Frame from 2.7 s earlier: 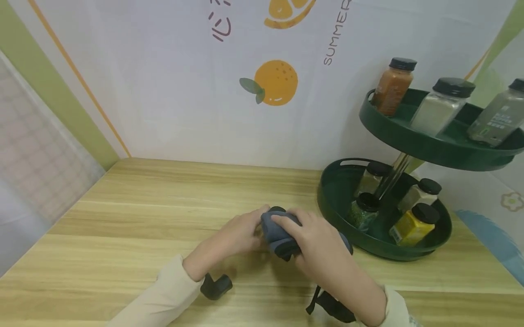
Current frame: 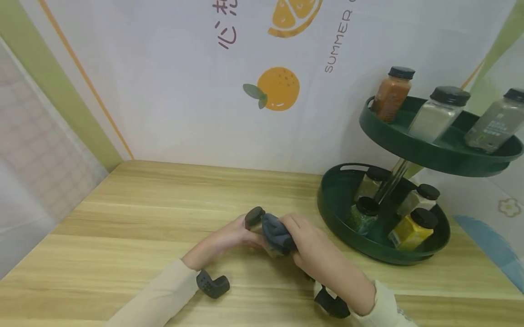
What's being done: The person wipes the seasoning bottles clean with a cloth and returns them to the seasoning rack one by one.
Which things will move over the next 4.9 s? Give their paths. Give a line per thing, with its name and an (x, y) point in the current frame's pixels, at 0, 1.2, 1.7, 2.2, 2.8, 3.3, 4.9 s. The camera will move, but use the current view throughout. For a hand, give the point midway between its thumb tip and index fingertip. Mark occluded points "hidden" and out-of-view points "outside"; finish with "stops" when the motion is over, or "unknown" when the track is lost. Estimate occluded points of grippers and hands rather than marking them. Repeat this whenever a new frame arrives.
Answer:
dark gray cleaning cloth: (279, 235) (288, 235) (281, 234) (280, 236) (287, 235) (275, 242) (274, 246)
right hand: (282, 235) (291, 236) (285, 237) (284, 238) (290, 237) (280, 243) (279, 247)

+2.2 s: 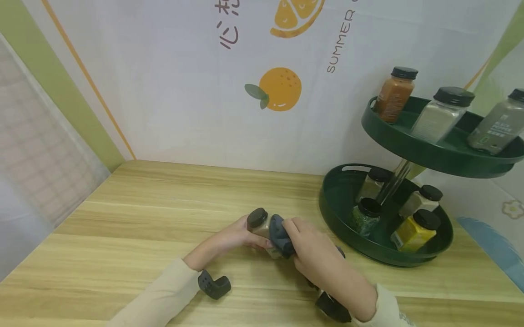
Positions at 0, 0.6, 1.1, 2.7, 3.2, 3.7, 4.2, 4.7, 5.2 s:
dark gray cleaning cloth: (282, 237) (289, 236) (277, 243) (275, 247) (281, 243) (282, 239) (286, 239) (279, 240) (289, 237)
right hand: (286, 239) (292, 238) (281, 244) (280, 248) (288, 246) (289, 243) (294, 243) (285, 241) (295, 240)

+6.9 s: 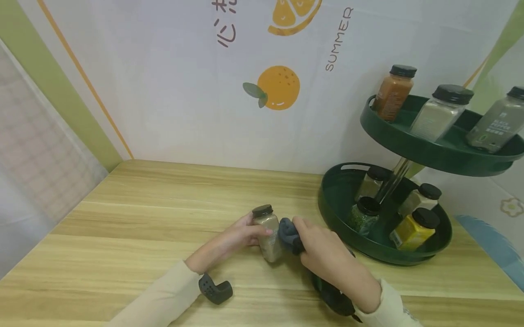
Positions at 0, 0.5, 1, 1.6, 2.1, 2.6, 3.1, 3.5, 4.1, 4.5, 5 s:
dark gray cleaning cloth: (291, 237) (289, 234) (278, 238) (285, 241) (276, 241) (281, 240) (285, 240) (280, 242) (285, 239) (275, 247) (287, 239)
left hand: (267, 222) (270, 227) (265, 239) (267, 238) (268, 236) (268, 236) (269, 234) (268, 234) (267, 233) (270, 235) (268, 240)
right hand: (299, 240) (295, 238) (279, 238) (290, 244) (281, 239) (286, 242) (291, 242) (285, 244) (292, 243) (282, 246) (295, 244)

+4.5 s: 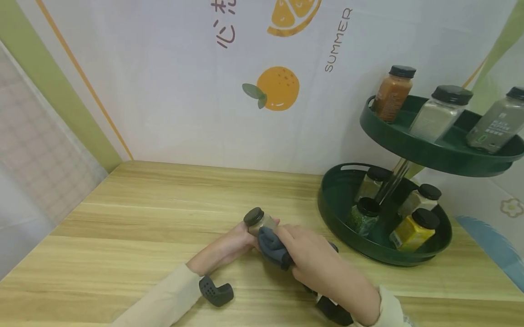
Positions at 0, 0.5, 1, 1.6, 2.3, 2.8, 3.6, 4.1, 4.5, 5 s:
dark gray cleaning cloth: (274, 248) (287, 240) (274, 247) (287, 237) (293, 237) (280, 236) (277, 239) (292, 238) (278, 240) (292, 242)
right hand: (281, 247) (294, 245) (281, 247) (295, 241) (299, 240) (284, 237) (283, 241) (297, 241) (283, 242) (298, 247)

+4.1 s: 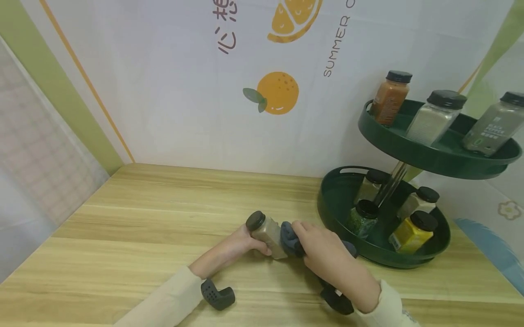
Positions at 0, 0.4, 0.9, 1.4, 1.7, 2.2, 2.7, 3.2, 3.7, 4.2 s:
dark gray cleaning cloth: (292, 240) (278, 241) (292, 244) (276, 245) (289, 240) (277, 241) (288, 239) (285, 238) (293, 239) (286, 235)
right hand: (297, 243) (283, 244) (297, 248) (279, 244) (294, 245) (280, 241) (292, 240) (289, 238) (298, 242) (291, 237)

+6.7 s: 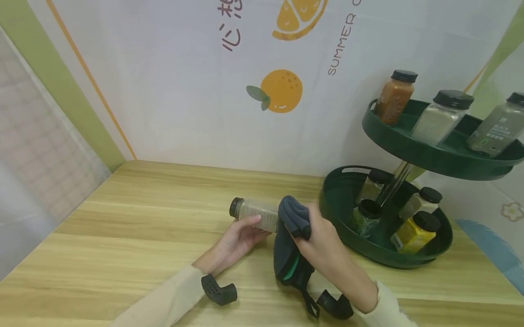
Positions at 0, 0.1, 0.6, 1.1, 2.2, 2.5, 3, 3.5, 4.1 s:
dark gray cleaning cloth: (292, 242) (291, 246) (296, 231) (294, 243) (294, 238) (296, 238) (297, 238) (291, 244) (292, 243)
right hand: (290, 222) (290, 225) (296, 210) (292, 221) (290, 219) (294, 217) (293, 218) (288, 228) (291, 227)

